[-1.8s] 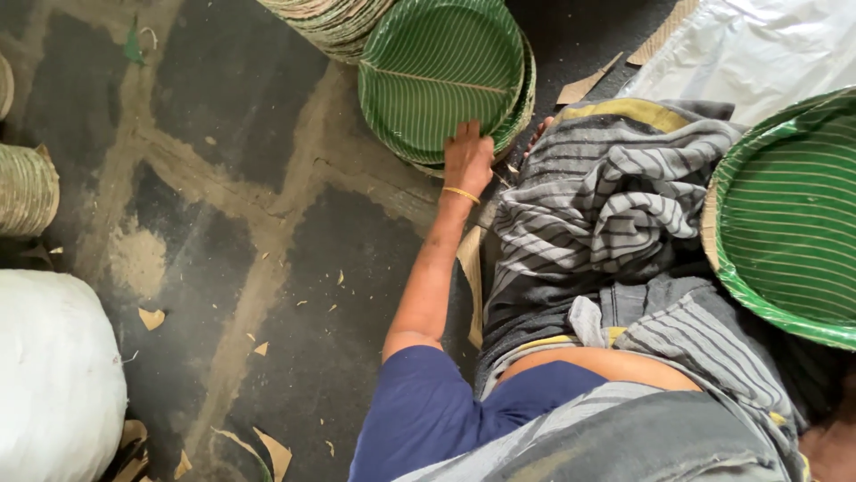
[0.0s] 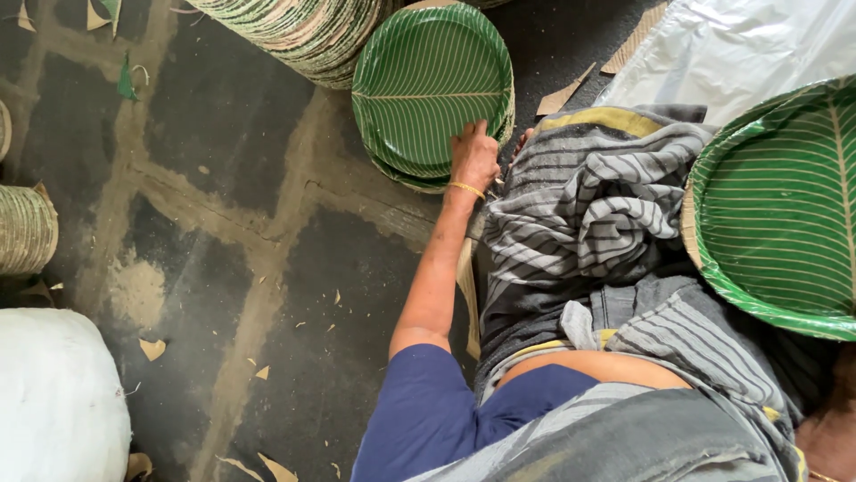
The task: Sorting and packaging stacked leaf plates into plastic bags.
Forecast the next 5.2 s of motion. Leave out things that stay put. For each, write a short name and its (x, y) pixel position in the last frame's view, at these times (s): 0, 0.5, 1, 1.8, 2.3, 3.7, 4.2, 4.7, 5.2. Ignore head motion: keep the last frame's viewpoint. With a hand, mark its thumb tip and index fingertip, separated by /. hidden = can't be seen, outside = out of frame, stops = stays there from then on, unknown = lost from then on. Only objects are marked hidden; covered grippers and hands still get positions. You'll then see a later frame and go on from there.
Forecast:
stack of green leaf plates: hidden hidden (807, 196) outside outside (707, 156) (724, 170) (743, 186) outside
small bunch of green leaf plates: (431, 91) (429, 90) (501, 150) outside outside hidden hidden hidden (797, 199)
left hand: (492, 162)/(489, 154) (474, 146)/(472, 143) (546, 213)/(544, 202) (790, 344)/(821, 337) (728, 363)/(763, 356) (715, 235)/(723, 218) unknown

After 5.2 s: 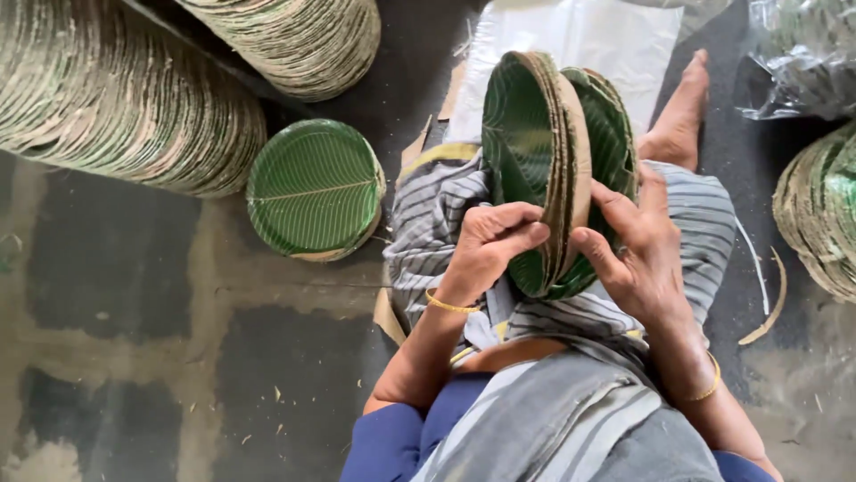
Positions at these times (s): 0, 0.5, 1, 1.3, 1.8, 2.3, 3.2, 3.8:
stack of green leaf plates: (588, 174) (597, 170) (606, 166) (603, 174) (607, 175) (604, 177) (587, 180) (686, 222)
small bunch of green leaf plates: (532, 167) (540, 163) (535, 157) (522, 160) (544, 165) (541, 163) (475, 163) (563, 126)
left hand: (547, 233)/(553, 224) (565, 243)/(562, 227) (516, 225)/(523, 209) (519, 224)/(515, 222) (571, 236)/(568, 225) (551, 222)/(543, 219) (470, 204)/(466, 212) (555, 197)/(558, 170)
right hand: (573, 234)/(589, 178) (573, 231)/(593, 172) (581, 228)/(601, 178) (563, 248)/(594, 184) (572, 248)/(599, 191) (585, 239)/(604, 195) (608, 229)/(623, 195) (740, 264)/(777, 211)

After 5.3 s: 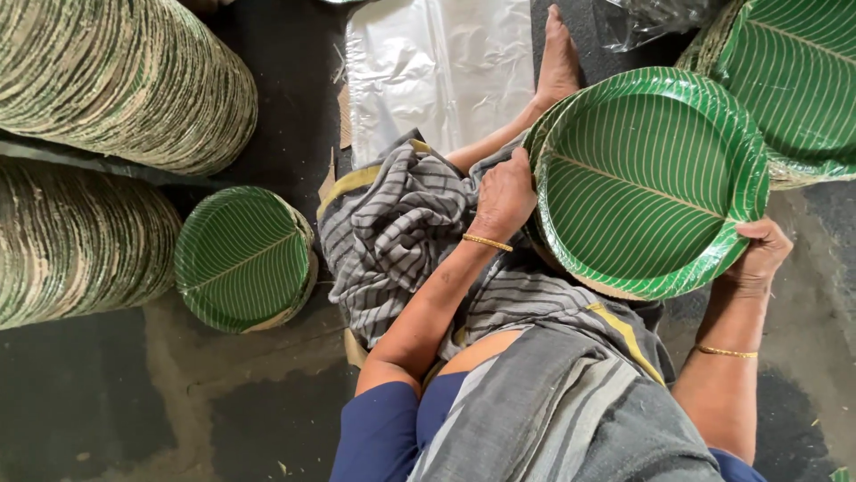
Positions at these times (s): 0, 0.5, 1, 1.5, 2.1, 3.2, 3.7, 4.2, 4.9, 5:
stack of green leaf plates: (649, 183) (636, 181) (622, 176) (621, 169) (638, 183) (650, 177) (665, 194) (668, 191) (647, 220) (648, 217)
clear plastic bag: hidden hidden hidden hidden hidden hidden (459, 71) (452, 69) (420, 79) (423, 77)
left hand: (528, 173)/(521, 169) (527, 182)/(523, 165) (524, 180)/(523, 165) (555, 131)/(525, 104) (541, 167)/(529, 147) (580, 135)/(574, 125) (527, 171)/(520, 187) (514, 133)/(500, 111) (522, 87)/(511, 59) (538, 78)/(529, 51)
right hand: (742, 226)/(741, 224) (733, 221)/(734, 213) (571, 205)/(605, 137) (549, 233)/(571, 153) (540, 241)/(569, 171) (561, 243)/(563, 176) (544, 221)/(566, 158) (550, 213)/(577, 156) (512, 218)/(543, 164) (512, 213)/(541, 159)

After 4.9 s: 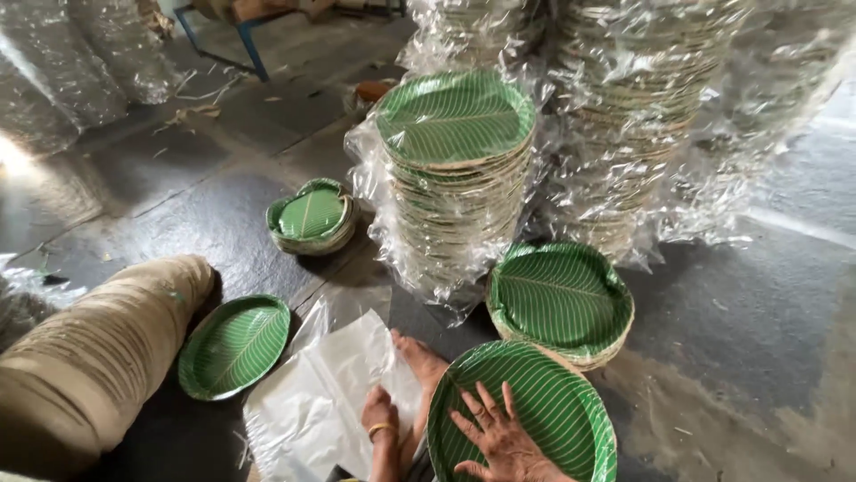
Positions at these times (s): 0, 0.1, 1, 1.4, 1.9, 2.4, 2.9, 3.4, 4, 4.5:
stack of green leaf plates: (522, 422) (521, 418) (516, 395) stops
clear plastic bag: (334, 399) (334, 399) (426, 391) (452, 393) (475, 389) (476, 391) (472, 406) (469, 404) (473, 411) (489, 411)
left hand: (419, 357)/(402, 344) (424, 348)/(409, 336) (482, 394)/(478, 397) (535, 448)/(527, 439) (392, 375)/(384, 373) (418, 386)/(423, 378) (393, 421)/(387, 414) (426, 422)/(419, 412) (495, 421)/(492, 427) (477, 427)/(471, 431)
right hand: (457, 468)/(454, 410) (455, 464)/(451, 407) (498, 380)/(486, 379) (526, 378)/(521, 373) (542, 368)/(540, 369) (542, 366)/(542, 373) (534, 374)/(534, 381) (529, 387)/(532, 387) (509, 403)/(509, 414) (520, 387)/(523, 399)

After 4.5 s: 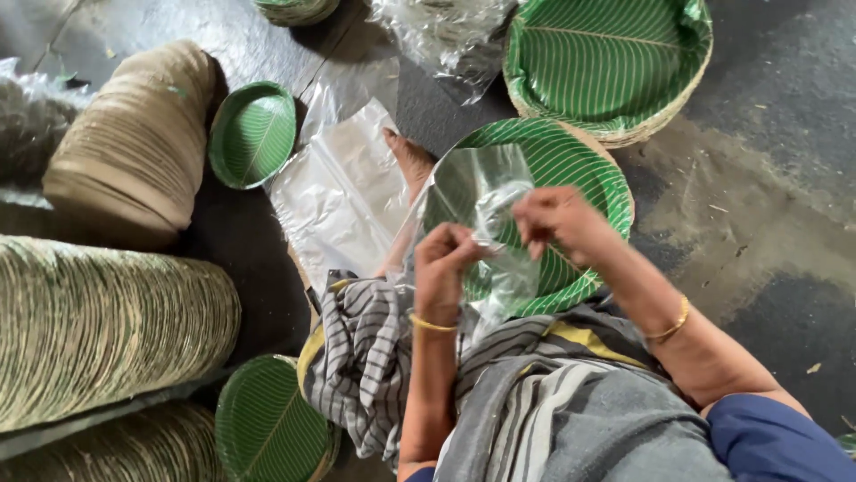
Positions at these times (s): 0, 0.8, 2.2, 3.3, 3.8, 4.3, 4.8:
clear plastic bag: (475, 234) (443, 233) (455, 207) (467, 230) (467, 231) (321, 353) (344, 390)
left hand: (475, 242)/(467, 246) (447, 230)/(442, 211) (490, 232)/(486, 225) (493, 244)/(482, 235) (405, 252)/(409, 243) (216, 457)/(179, 459) (387, 411)/(374, 406)
right hand: (528, 200)/(530, 213) (607, 159)/(610, 151) (484, 224)/(493, 238) (514, 201)/(520, 209) (512, 209)/(509, 211) (399, 278)/(407, 279) (382, 344)/(388, 338)

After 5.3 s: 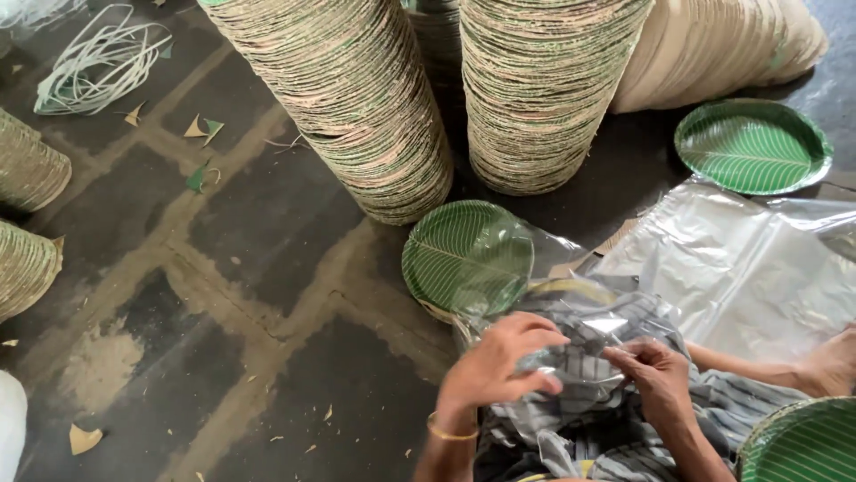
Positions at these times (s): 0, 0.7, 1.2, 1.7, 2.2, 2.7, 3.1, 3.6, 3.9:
clear plastic bag: (555, 315) (570, 333) (634, 331) (766, 349) (845, 390) outside outside outside outside
left hand: (549, 383)/(558, 338) (587, 324)/(587, 333) (603, 264)/(603, 262) (706, 327)/(729, 330) (723, 347)/(743, 348) (848, 338)/(846, 323) outside (765, 333)/(783, 328) (809, 331)/(800, 335)
right hand: (614, 352)/(612, 353) (623, 346)/(622, 356) (664, 351)/(732, 309) (793, 417)/(798, 420) outside outside outside outside outside

